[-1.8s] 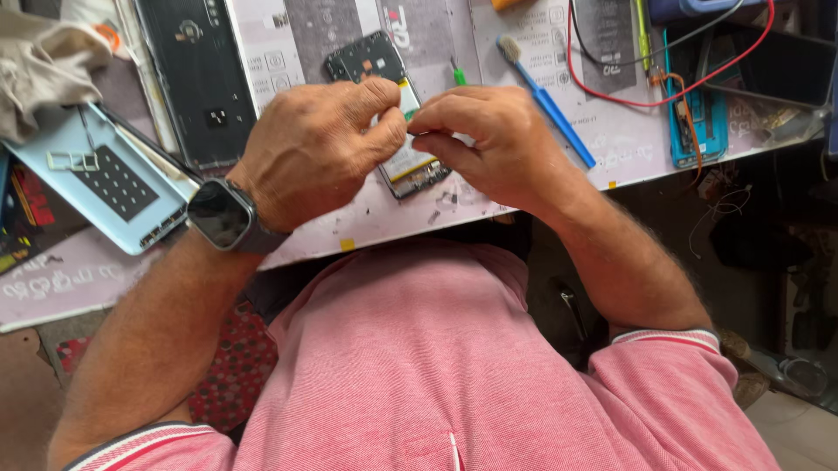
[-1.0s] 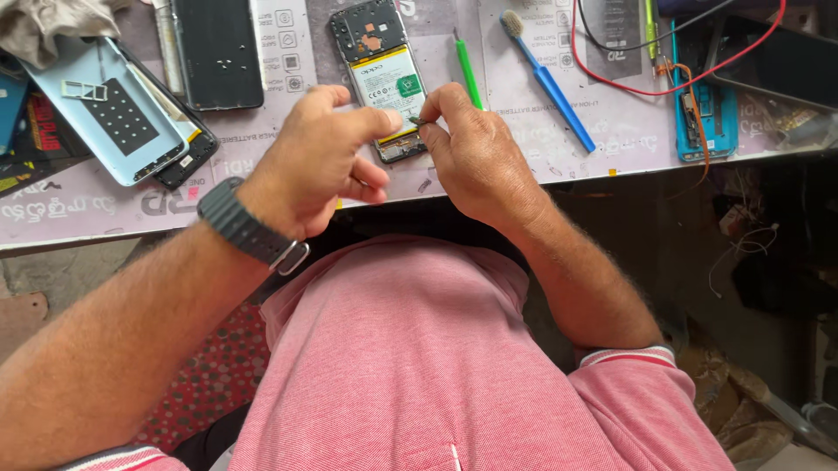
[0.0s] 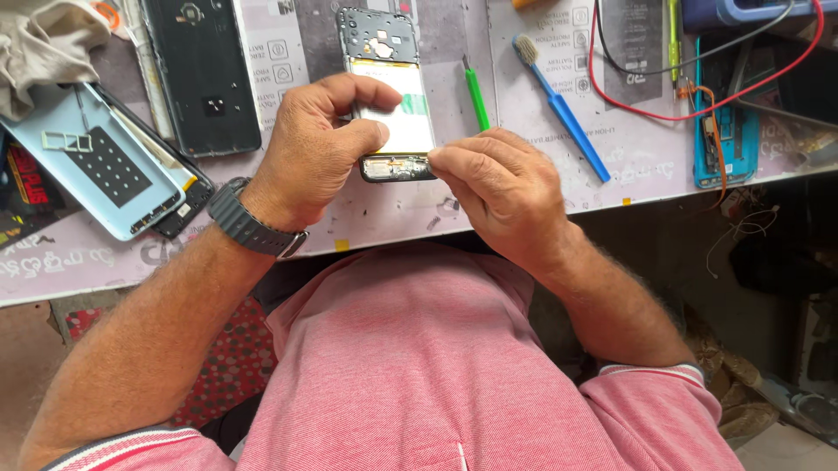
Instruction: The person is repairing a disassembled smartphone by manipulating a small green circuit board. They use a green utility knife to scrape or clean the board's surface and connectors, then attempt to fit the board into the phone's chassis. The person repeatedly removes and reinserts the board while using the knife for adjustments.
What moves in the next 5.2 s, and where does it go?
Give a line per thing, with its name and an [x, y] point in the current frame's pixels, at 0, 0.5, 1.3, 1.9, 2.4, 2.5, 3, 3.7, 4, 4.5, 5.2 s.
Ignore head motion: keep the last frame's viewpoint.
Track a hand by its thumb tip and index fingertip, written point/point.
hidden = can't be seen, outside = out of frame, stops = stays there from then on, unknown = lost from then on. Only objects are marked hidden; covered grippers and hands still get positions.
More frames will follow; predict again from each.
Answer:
opened smartphone with exposed white battery: [388, 98] outside outside outside outside outside outside outside outside outside outside
small green circuit board: [414, 165] [405, 33] outside outside outside outside outside outside outside [408, 3] outside
left hand: [384, 132]/[397, 106] [385, 6]/outside outside outside outside outside outside outside outside [388, 24]/outside [385, 13]/outside
right hand: [434, 167]/[439, 153] [433, 41]/[432, 20] [429, 5]/outside [441, 3]/outside outside [447, 2]/outside outside outside outside [448, 4]/outside outside

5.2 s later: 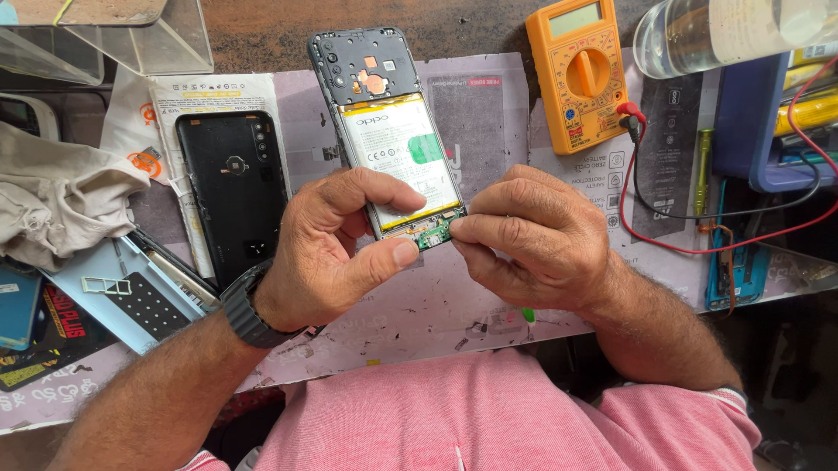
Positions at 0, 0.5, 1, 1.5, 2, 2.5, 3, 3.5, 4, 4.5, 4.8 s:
opened smartphone with exposed white battery: [390, 140] [395, 149] [395, 145] [396, 147] [396, 150] [399, 160] [396, 167] stops
small green circuit board: [433, 235] [435, 233] [436, 233] [437, 233] [438, 231] [445, 226] [449, 229] stops
left hand: [410, 253]/[415, 211] [413, 246]/[418, 206] [411, 241]/[419, 205] [400, 236]/[417, 204] [408, 252]/[422, 202] [413, 270]/[420, 202] stops
right hand: [452, 233]/[459, 224] [457, 234]/[465, 221] [456, 232]/[464, 221] [459, 232]/[466, 219] [458, 233]/[467, 218] [470, 224]/[477, 212] [473, 224]/[480, 213] [474, 228]/[480, 217] [476, 227]/[482, 217] stops

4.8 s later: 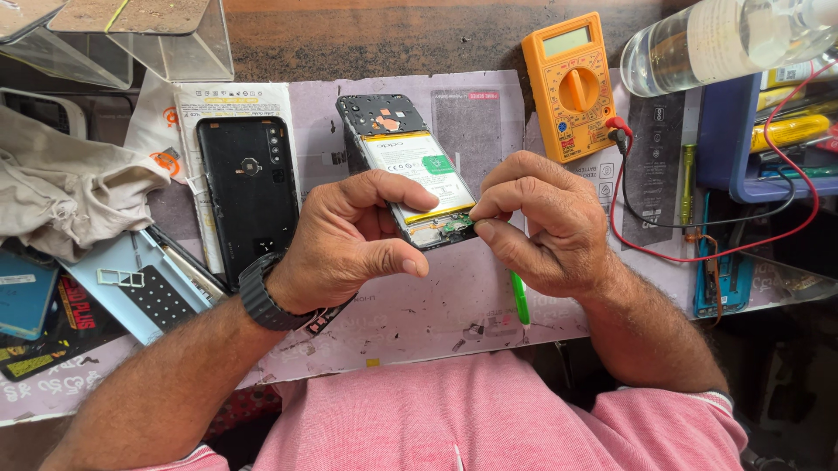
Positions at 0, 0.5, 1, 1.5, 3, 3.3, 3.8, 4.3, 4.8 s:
opened smartphone with exposed white battery: [407, 169] [432, 217] [388, 378] [388, 371] [390, 384] [392, 379] [398, 360] [400, 356] [403, 334]
small green circuit board: [457, 226] [468, 267] [423, 394] [419, 392] [426, 394] [423, 381] [425, 379] [428, 377] [426, 365]
left hand: [416, 267]/[429, 205] [423, 310]/[437, 239] [386, 452]/[388, 367] [377, 455]/[380, 369] [379, 457]/[379, 372] [381, 447]/[381, 364] [378, 438]/[380, 362] [378, 437]/[382, 360] [378, 421]/[386, 345]
right hand: [480, 222]/[482, 214] [497, 266]/[504, 258] [450, 384]/[449, 378] [445, 383]/[446, 376] [445, 385]/[445, 375] [438, 370]/[440, 364] [440, 373]/[444, 365] [441, 365]/[443, 360] [440, 355]/[445, 350]

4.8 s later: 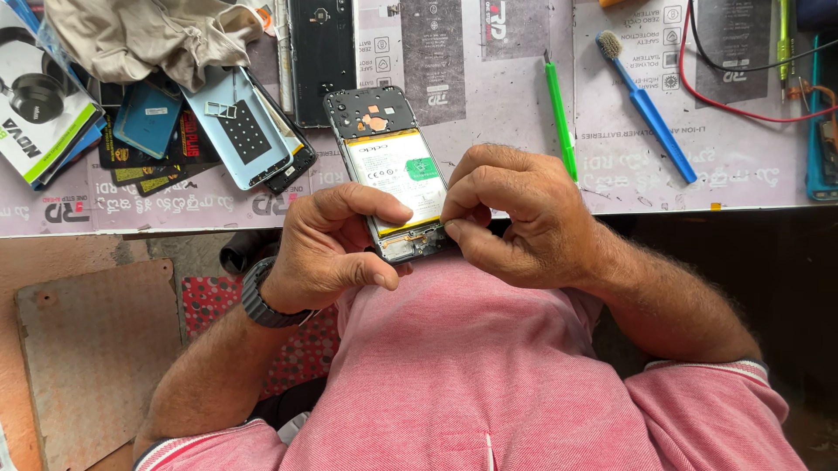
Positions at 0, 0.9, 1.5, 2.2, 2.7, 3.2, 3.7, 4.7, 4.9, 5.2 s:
opened smartphone with exposed white battery: [389, 174] [427, 143] [439, 100] [431, 93] [431, 94] [456, 96] stops
small green circuit board: [435, 232] [466, 194] [483, 188] [469, 176] [468, 174] [473, 224] [474, 205] [468, 140] stops
left hand: [384, 279]/[401, 215] [428, 226]/[437, 183] [444, 198]/[453, 156] [434, 193]/[440, 159] [433, 192]/[440, 158] [435, 217]/[447, 178] [451, 201]/[457, 188] [444, 141]/[451, 127] stops
right hand: [453, 226]/[453, 215] [488, 193]/[485, 194] [510, 183]/[501, 185] [481, 188]/[490, 178] [481, 182]/[490, 171] [502, 211]/[492, 215] [495, 207]/[487, 186] [490, 138]/[482, 125] [491, 138]/[481, 126] [494, 131]/[485, 122]

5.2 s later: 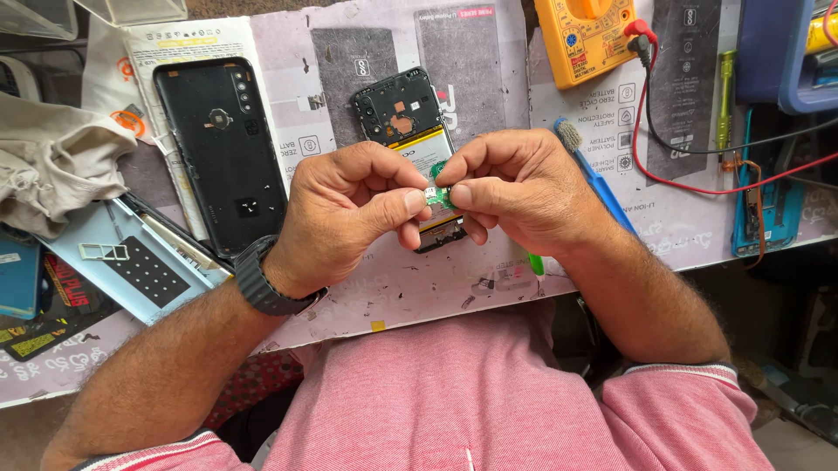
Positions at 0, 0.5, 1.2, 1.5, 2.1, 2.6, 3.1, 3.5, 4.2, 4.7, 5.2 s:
small green circuit board: [439, 198] [438, 197] [437, 203] [433, 203] [432, 198] [436, 191] [445, 187] stops
green utility knife: [534, 262] [534, 262] [534, 262] [534, 262] [534, 262] [534, 262] [533, 247] [587, 351] [471, 329] [470, 320] [469, 319]
left hand: [415, 198]/[420, 187] [406, 192]/[414, 186] [409, 196]/[415, 190] [409, 199]/[415, 188] [413, 201]/[415, 187] [414, 194]/[414, 175] [420, 192]/[420, 168] [412, 182]/[415, 159] stops
right hand: [461, 189]/[449, 178] [467, 186]/[452, 180] [461, 190]/[451, 186] [458, 194]/[448, 186] [437, 208]/[439, 185] [540, 226]/[564, 185] [528, 233]/[536, 205] [548, 306]/[549, 231] [455, 242]/[463, 238] [451, 240]/[468, 232] [449, 241]/[468, 233]

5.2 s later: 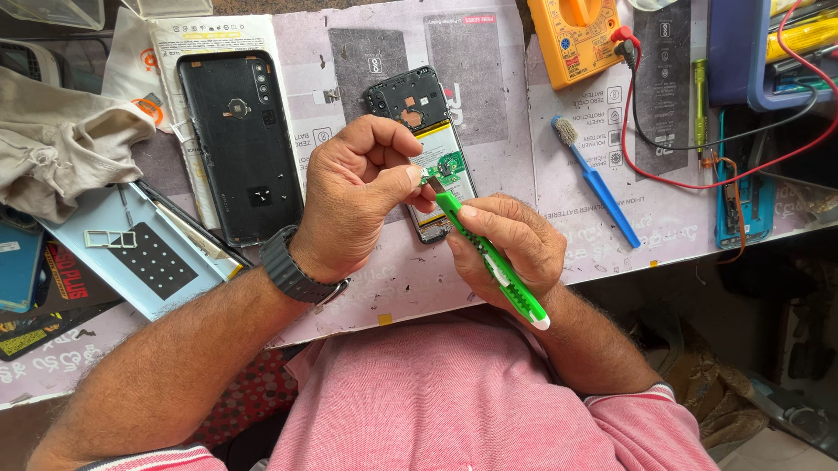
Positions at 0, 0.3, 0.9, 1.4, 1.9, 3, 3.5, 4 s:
green utility knife: [491, 256] [492, 256] [491, 256] [491, 257] [485, 261] [488, 262] [517, 238] [516, 239]
right hand: [448, 225]/[469, 210] [451, 225]/[472, 212] [452, 225]/[469, 212] [452, 222]/[467, 212] [450, 224]/[461, 216] [452, 228]/[459, 219] [478, 225]/[484, 202] [477, 225]/[482, 201]

